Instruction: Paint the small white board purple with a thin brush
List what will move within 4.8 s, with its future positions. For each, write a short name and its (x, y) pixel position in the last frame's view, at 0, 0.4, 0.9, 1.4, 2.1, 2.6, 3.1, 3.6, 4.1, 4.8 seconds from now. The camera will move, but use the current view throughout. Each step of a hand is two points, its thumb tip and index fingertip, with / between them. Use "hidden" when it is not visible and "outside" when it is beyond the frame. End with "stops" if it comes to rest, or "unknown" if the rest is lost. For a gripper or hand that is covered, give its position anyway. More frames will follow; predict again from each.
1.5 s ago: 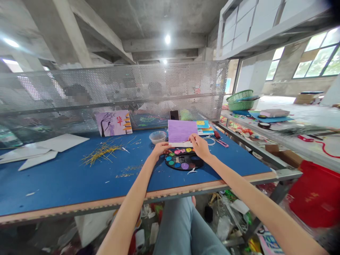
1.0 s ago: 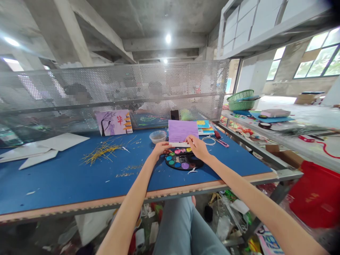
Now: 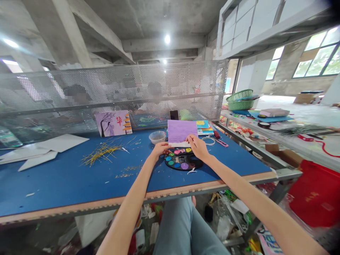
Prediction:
thin red paintbrush: (191, 140) (193, 137) (192, 138) (189, 149) (188, 154) (188, 153) (188, 153) (197, 137) stops
right hand: (189, 136)/(186, 141) (191, 136)/(189, 141) (191, 135)/(189, 141) (188, 134)/(191, 148) (184, 138)/(190, 151) (186, 136)/(189, 149) (186, 136)/(189, 149) (193, 132)/(192, 140) stops

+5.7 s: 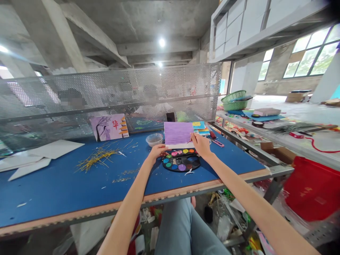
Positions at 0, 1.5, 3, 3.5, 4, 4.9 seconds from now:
thin red paintbrush: (194, 137) (194, 139) (195, 138) (176, 133) (155, 140) (188, 152)
right hand: (191, 133)/(191, 141) (190, 135)/(189, 142) (191, 133)/(193, 141) (177, 131)/(175, 134) (151, 139)/(154, 144) (188, 135)/(191, 147)

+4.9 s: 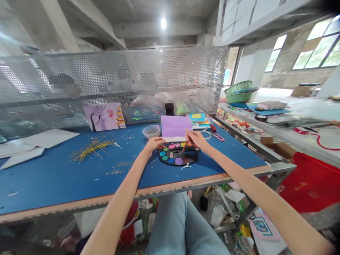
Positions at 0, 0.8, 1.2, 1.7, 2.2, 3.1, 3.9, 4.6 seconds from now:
thin red paintbrush: (185, 146) (183, 150) (183, 151) (183, 151) (182, 151) stops
right hand: (185, 128)/(188, 141) (180, 136)/(185, 147) stops

